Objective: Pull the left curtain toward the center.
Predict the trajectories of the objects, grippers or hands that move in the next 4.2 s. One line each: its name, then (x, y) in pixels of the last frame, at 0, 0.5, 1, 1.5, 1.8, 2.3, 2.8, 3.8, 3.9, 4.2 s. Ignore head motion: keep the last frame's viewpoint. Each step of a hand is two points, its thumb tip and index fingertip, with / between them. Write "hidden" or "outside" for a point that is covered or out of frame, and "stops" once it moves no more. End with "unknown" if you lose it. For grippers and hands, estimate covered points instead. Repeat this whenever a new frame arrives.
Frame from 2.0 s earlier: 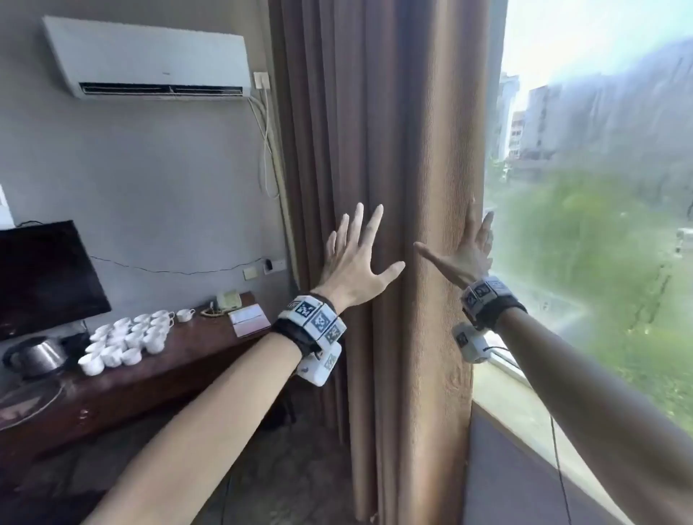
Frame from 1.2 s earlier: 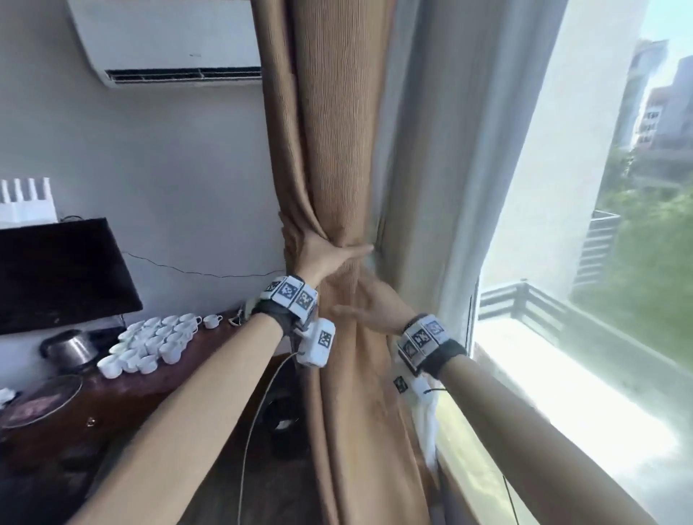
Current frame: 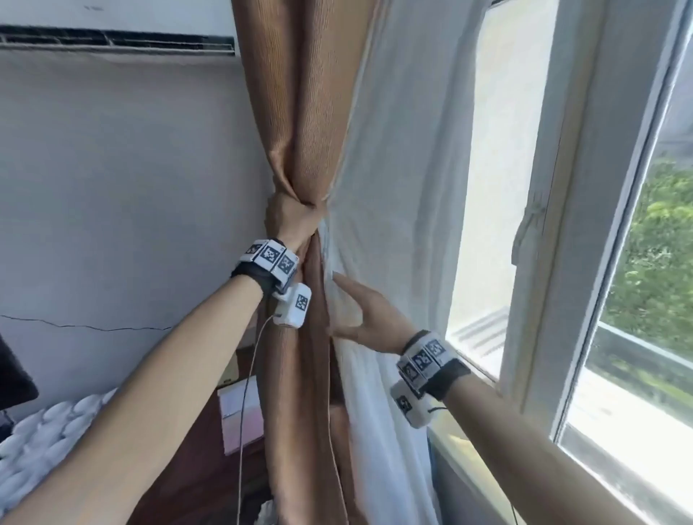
brown curtain: (301, 217) (344, 216) (312, 212) (289, 180) (271, 170) (279, 177) (263, 194) (262, 180) (256, 183) (241, 185)
white sheer curtain: (384, 244) (394, 229) (357, 203) (320, 190) (307, 195) (300, 193) (290, 189) (288, 191) (282, 191) (262, 192)
left hand: (331, 198)/(295, 193) (376, 208)/(357, 217) (321, 220)/(268, 193) (318, 196)/(298, 198) (287, 178)/(258, 168) (296, 183)/(287, 176) (270, 202)/(240, 183) (276, 185)/(262, 181) (270, 189)/(254, 183) (262, 192)/(250, 183)
right hand: (326, 327)/(335, 269) (336, 272)/(393, 221) (315, 229)/(345, 193) (289, 236)/(301, 212) (312, 209)/(329, 188) (277, 219)/(313, 187) (270, 196)/(292, 185) (276, 197)/(311, 182) (269, 195)/(306, 181) (255, 198)/(255, 198)

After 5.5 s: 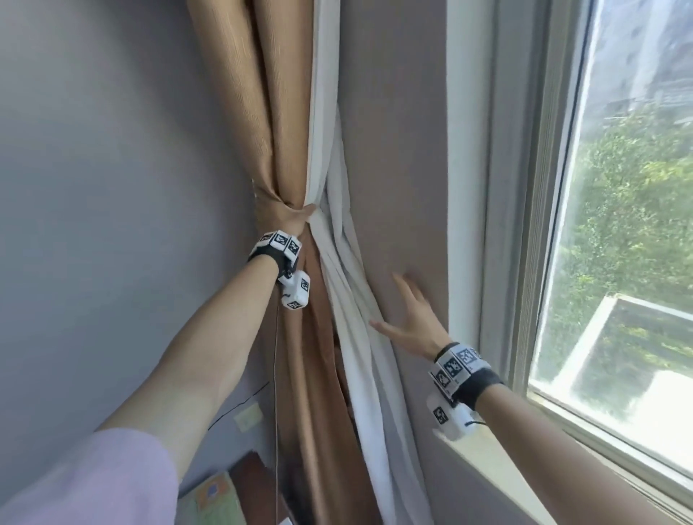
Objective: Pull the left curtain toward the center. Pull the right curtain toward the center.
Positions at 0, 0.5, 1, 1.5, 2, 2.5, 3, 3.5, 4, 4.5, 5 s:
brown curtain: (281, 200) (364, 319) hidden hidden hidden hidden hidden hidden hidden hidden hidden
white sheer curtain: (328, 222) (471, 266) hidden hidden hidden hidden hidden hidden hidden hidden hidden
left hand: (308, 201)/(268, 202) (566, 355)/(535, 270) unknown
right hand: (369, 319)/(394, 271) (538, 333)/(574, 259) unknown

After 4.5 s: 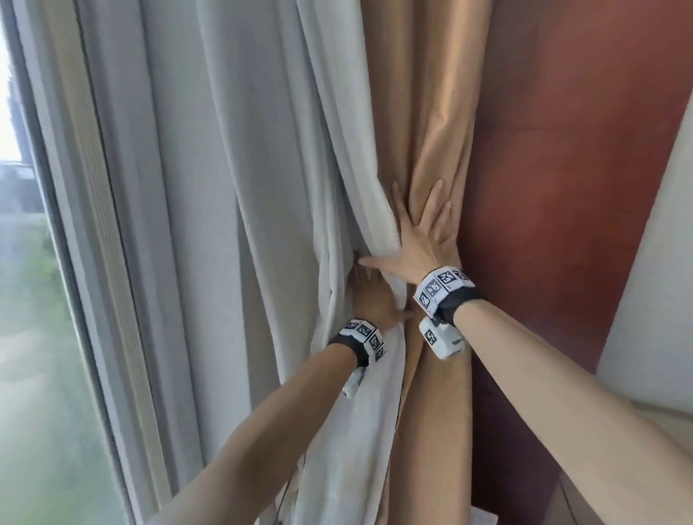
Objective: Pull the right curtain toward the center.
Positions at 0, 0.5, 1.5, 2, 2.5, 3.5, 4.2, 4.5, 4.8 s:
brown curtain: (431, 233) (395, 237) (443, 247) (394, 306) (362, 329) (345, 349) (338, 349) (363, 360) (332, 358)
white sheer curtain: (341, 254) (306, 271) (380, 248) (351, 325) (294, 281) (253, 292) (250, 299) (310, 324) (247, 311)
left hand: (418, 310)/(373, 260) (339, 309)/(279, 260) (416, 258)/(374, 230) (382, 340)/(324, 301) (347, 322)/(321, 312) (328, 344)/(293, 318) (300, 370)/(301, 331) (388, 367)/(361, 330) (318, 342)/(306, 343)
right hand: (359, 263)/(400, 185) (333, 262)/(345, 202) (415, 272)/(434, 230) (369, 342)/(382, 288) (390, 425)/(392, 376) (324, 475)/(305, 414) (374, 354)/(371, 357) (355, 417)/(336, 400) (355, 435)/(346, 376)

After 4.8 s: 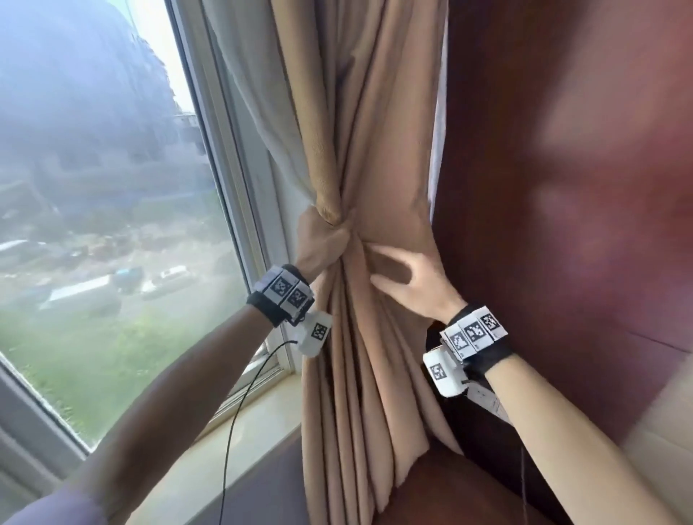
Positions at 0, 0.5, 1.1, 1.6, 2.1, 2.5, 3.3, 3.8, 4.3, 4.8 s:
brown curtain: (368, 227) (357, 227) (443, 253) (448, 263) (395, 229) (370, 238) (403, 243) (372, 249) (370, 254) (366, 252)
white sheer curtain: (292, 173) (288, 173) (368, 237) (380, 256) (343, 251) (318, 254) (355, 262) (329, 275) stops
brown fabric tie strap: (308, 455) (308, 455) (308, 455) (308, 455) (308, 455) (308, 455) (308, 455) (308, 455) (293, 458) outside
left hand: (354, 209)/(348, 212) (355, 209)/(345, 205) (374, 239)/(333, 206) (402, 283)/(397, 279) (363, 251)/(350, 222) (316, 257)/(323, 255) (367, 242)/(362, 233) (324, 248)/(311, 235) (322, 427)/(310, 437) (289, 475)/(281, 497)
right hand: (373, 280)/(375, 240) (348, 267)/(362, 238) (413, 275)/(422, 254) (423, 286)/(427, 254) (361, 271)/(363, 249) (343, 281)/(343, 254) (346, 299)/(372, 260) (317, 276)/(344, 259) (325, 264)/(381, 248) (325, 265)/(383, 246)

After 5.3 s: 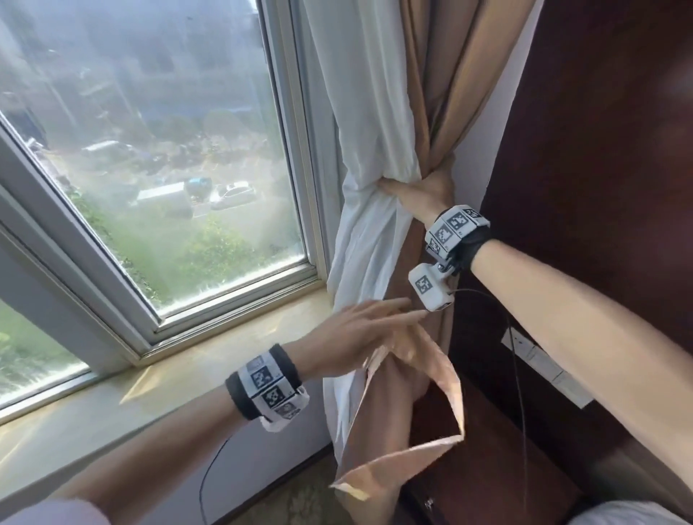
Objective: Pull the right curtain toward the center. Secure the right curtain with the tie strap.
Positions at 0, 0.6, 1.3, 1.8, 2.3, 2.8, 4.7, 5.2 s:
brown curtain: (433, 157) (462, 152) (444, 197) (432, 221) (437, 221) (426, 219) hidden hidden
white sheer curtain: (379, 189) (409, 205) (402, 226) (389, 245) (399, 240) (393, 251) hidden hidden
brown fabric tie strap: (433, 417) (443, 359) (444, 335) (445, 318) (481, 302) (501, 300) (396, 265) (375, 273)
left hand: (389, 332)/(422, 312) (432, 272)/(391, 208) (414, 226)/(407, 221) (391, 235)/(379, 227) (396, 234)/(386, 238) (384, 250)/(370, 257) (401, 286)/(393, 285) (395, 275)/(401, 274)
right hand: (376, 175)/(442, 157) (384, 193)/(422, 172) (400, 259)/(454, 214) (423, 302)/(429, 293) (471, 304)/(478, 306) (506, 282)/(510, 284) unknown

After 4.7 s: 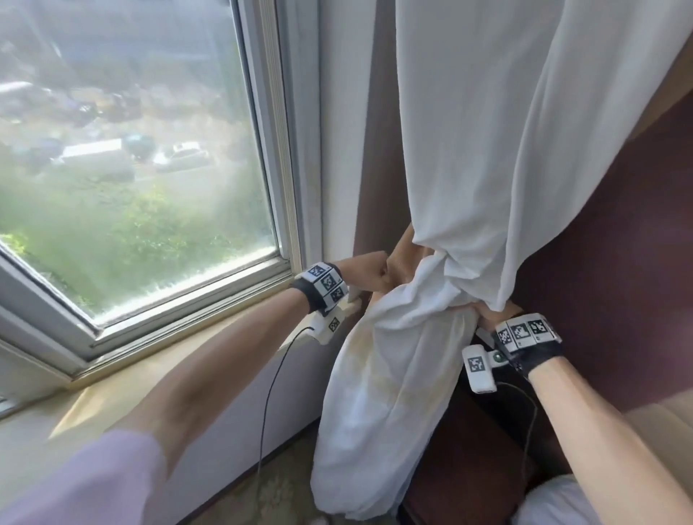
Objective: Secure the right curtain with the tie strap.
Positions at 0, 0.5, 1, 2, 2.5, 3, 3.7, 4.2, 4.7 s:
brown curtain: hidden hidden (549, 149) (469, 169) (489, 175) (509, 185) (494, 187) (437, 180) (451, 181)
white sheer curtain: hidden hidden (432, 261) (409, 254) (430, 295) (448, 278) (430, 264) (392, 234) (405, 223)
brown fabric tie strap: (390, 276) (364, 286) (358, 264) (413, 339) (437, 371) (480, 337) (480, 331) (449, 329) (445, 330)
left hand: (392, 295)/(382, 293) (385, 283)/(392, 282) (350, 260)/(339, 260) (403, 324)/(423, 316) (436, 322)/(442, 320) (471, 323)/(476, 319) (404, 286)/(455, 258) (424, 265)/(435, 248) (420, 277)/(412, 273)

